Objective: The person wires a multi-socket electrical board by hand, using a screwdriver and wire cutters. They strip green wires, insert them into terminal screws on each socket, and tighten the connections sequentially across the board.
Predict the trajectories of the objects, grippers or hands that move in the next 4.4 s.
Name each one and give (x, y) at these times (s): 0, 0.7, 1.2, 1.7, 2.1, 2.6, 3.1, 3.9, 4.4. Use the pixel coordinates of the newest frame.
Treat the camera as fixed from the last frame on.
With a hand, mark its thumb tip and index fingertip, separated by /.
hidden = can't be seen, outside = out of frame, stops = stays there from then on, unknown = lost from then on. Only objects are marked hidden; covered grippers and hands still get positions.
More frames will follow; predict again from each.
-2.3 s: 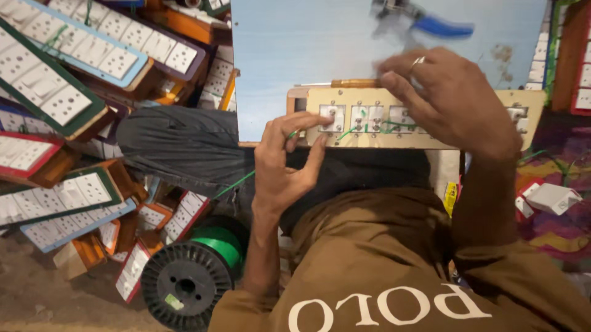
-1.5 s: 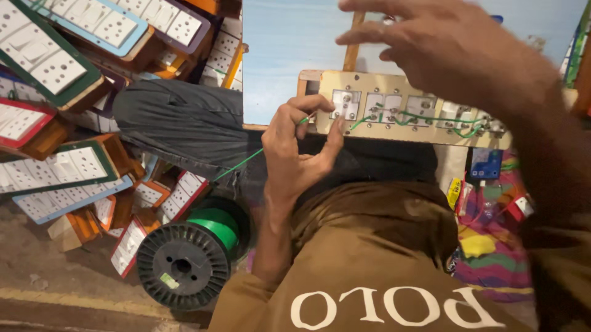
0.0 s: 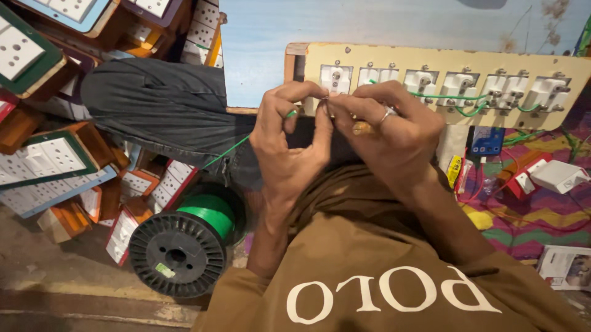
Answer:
amber-handled screwdriver: (362, 127) (364, 90) (339, 117) (349, 116) (464, 125) (573, 133) (569, 122) (574, 132) (570, 141)
long green wire: (235, 146) (230, 150) (238, 149) (242, 153) (241, 160) (295, 147) (346, 140) (345, 136) (338, 149)
cream multi-socket board: (441, 86) (441, 85) (442, 87) (438, 89) (433, 90) (394, 85) stops
left hand: (324, 105)/(303, 110) (306, 99)/(292, 99) (323, 115)/(293, 119) (298, 100)/(294, 110) (312, 110)/(297, 119) (334, 109)/(323, 125) (534, 117)/(524, 101) (549, 122)/(529, 104) (482, 140)/(503, 113)
right hand: (334, 106)/(342, 97) (386, 98)/(423, 66) (328, 140)/(328, 116) (294, 144)/(301, 121) (307, 147)/(288, 140) outside outside outside outside

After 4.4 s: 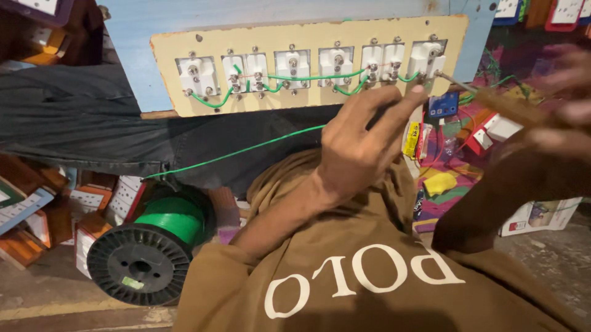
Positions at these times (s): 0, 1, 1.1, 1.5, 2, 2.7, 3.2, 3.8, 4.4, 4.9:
amber-handled screwdriver: (499, 101) (493, 92) (493, 93) (491, 92) (488, 93) (469, 160) (503, 159) (524, 124) (504, 129) (487, 132)
long green wire: (263, 144) (262, 146) (263, 148) (263, 150) (270, 152) (267, 155) (273, 141) (272, 157) (397, 153) (355, 217)
left hand: (408, 114)/(418, 85) (420, 109)/(419, 92) (420, 108)/(419, 93) (423, 112)/(423, 96) (438, 108)/(436, 93) (426, 139)/(421, 129) (411, 141)/(429, 122) (412, 125)/(420, 107) (353, 146)/(363, 119) (235, 176)/(220, 189)
right hand: (540, 124)/(534, 98) (536, 101)/(519, 85) (534, 102)/(517, 86) (527, 103)/(515, 86) (514, 105)/(511, 87) (438, 150)/(451, 129) (459, 131)/(455, 149) (489, 102)/(471, 130) (548, 109)/(536, 99) (441, 101)/(443, 105)

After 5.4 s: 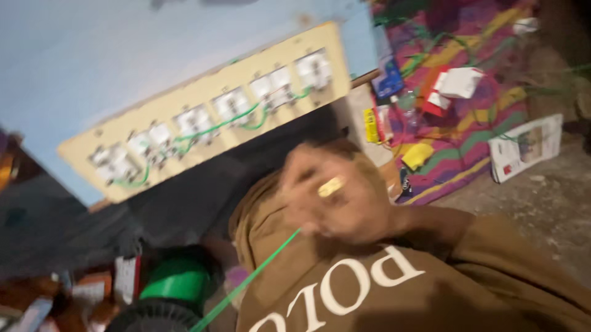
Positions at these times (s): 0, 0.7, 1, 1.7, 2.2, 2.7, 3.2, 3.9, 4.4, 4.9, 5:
amber-handled screwdriver: (331, 187) (560, 67) outside (415, 142) (393, 116) (372, 116) (364, 117) (362, 115) (359, 118) (360, 104) (368, 98)
long green wire: (254, 275) (421, 163) (383, 149) (316, 201) (346, 232) (336, 201) (329, 198) (327, 196) (333, 191) (338, 187) (341, 181)
cream multi-socket board: (211, 115) (211, 115) (211, 115) (211, 115) (211, 115) (230, 108) (226, 106) (224, 105) (226, 106) (219, 106) (217, 107)
left hand: (163, 232)/(153, 263) (319, 187)/(302, 195) (311, 192)/(296, 197) (284, 171)/(272, 169) (301, 142)/(295, 116) (326, 96)/(340, 71) (325, 94)/(334, 74) (325, 91)/(331, 76) (315, 90)/(325, 66) (329, 116)/(318, 74) (335, 123)/(321, 78)
right hand: (315, 183)/(304, 184) outside outside (383, 153)/(370, 139) (354, 102)/(365, 96) (343, 102)/(357, 96) (341, 102)/(353, 98) (337, 100)/(350, 98) (336, 99)/(348, 91) (328, 90)/(352, 81) (334, 85)/(353, 73)

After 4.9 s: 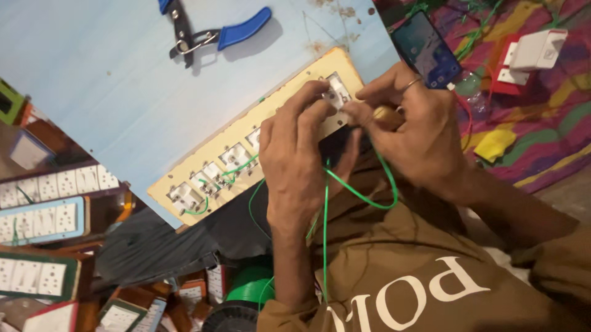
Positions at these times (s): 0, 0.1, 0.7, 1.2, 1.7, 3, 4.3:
amber-handled screwdriver: (383, 114) (394, 106) (417, 69) (422, 82) (428, 95) (413, 92) (411, 91)
long green wire: (369, 202) (376, 193) (393, 202) (359, 220) (360, 217) (367, 218) (370, 215)
left hand: (352, 133)/(329, 100) (361, 138)/(333, 101) (357, 123)/(348, 107) (340, 123)/(335, 109) (338, 121)/(344, 108) (340, 121)/(347, 102) (340, 118)/(346, 100)
right hand: (347, 108)/(370, 94) (352, 102)/(370, 86) (360, 77)/(375, 51) (378, 111)/(390, 94) (365, 115)/(373, 101) (448, 98)/(474, 65) (436, 108)/(439, 101)

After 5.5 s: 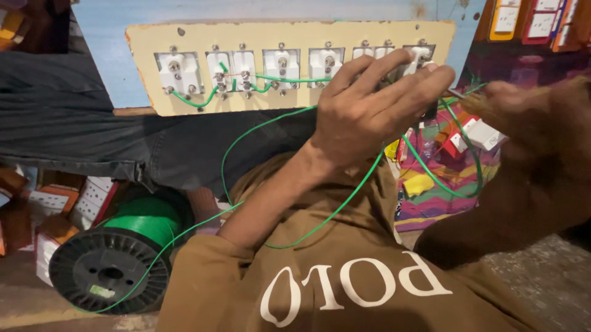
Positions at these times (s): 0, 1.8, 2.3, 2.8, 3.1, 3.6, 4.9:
amber-handled screwdriver: (489, 109) (289, 18) stops
blue-handled wire cutters: hidden hidden hidden hidden (344, 164) (332, 144) (434, 145)
long green wire: (349, 198) (337, 195) (281, 155) (266, 178) (191, 153) (190, 148) (229, 156)
left hand: (428, 87)/(448, 65) (414, 115)/(428, 95) (121, 225)/(63, 169) (390, 207)/(382, 137) (307, 111)/(303, 95) (312, 120)/(304, 109) (366, 133)/(358, 142)

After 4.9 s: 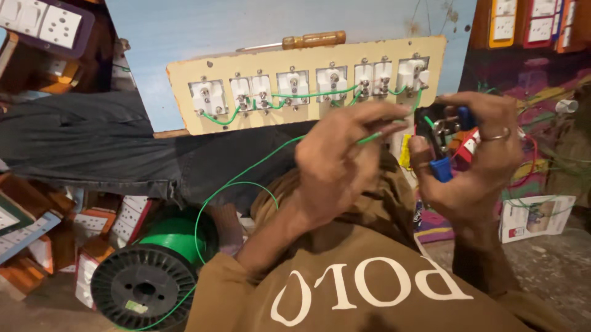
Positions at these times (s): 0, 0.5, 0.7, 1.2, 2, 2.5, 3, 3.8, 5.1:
amber-handled screwdriver: (300, 41) (300, 41) (300, 41) (300, 41) (408, 71) (401, 108) (378, 88) (470, 109) (398, 118)
blue-handled wire cutters: (441, 136) (467, 129) (453, 129) outside (376, 1) (376, 1) (376, 1) (376, 1) hidden
long green wire: (254, 166) (266, 152) (267, 149) (231, 159) (226, 163) (225, 164) (227, 172) (225, 168) (227, 176)
left hand: (378, 131)/(370, 138) (430, 115)/(416, 103) (450, 121)/(422, 99) (359, 102)/(321, 122) (353, 94)/(327, 88) (343, 109)/(334, 95) (340, 104)/(330, 76) (348, 88)/(324, 87) (319, 124)/(318, 104)
right hand: (415, 134)/(447, 111) (443, 121)/(460, 110) (435, 144)/(432, 123) (385, 19)/outside (461, 80)/(507, 21) (423, 107)/(444, 96) (382, 103)/(380, 109) (402, 121)/(424, 111) (360, 95)/(362, 85)

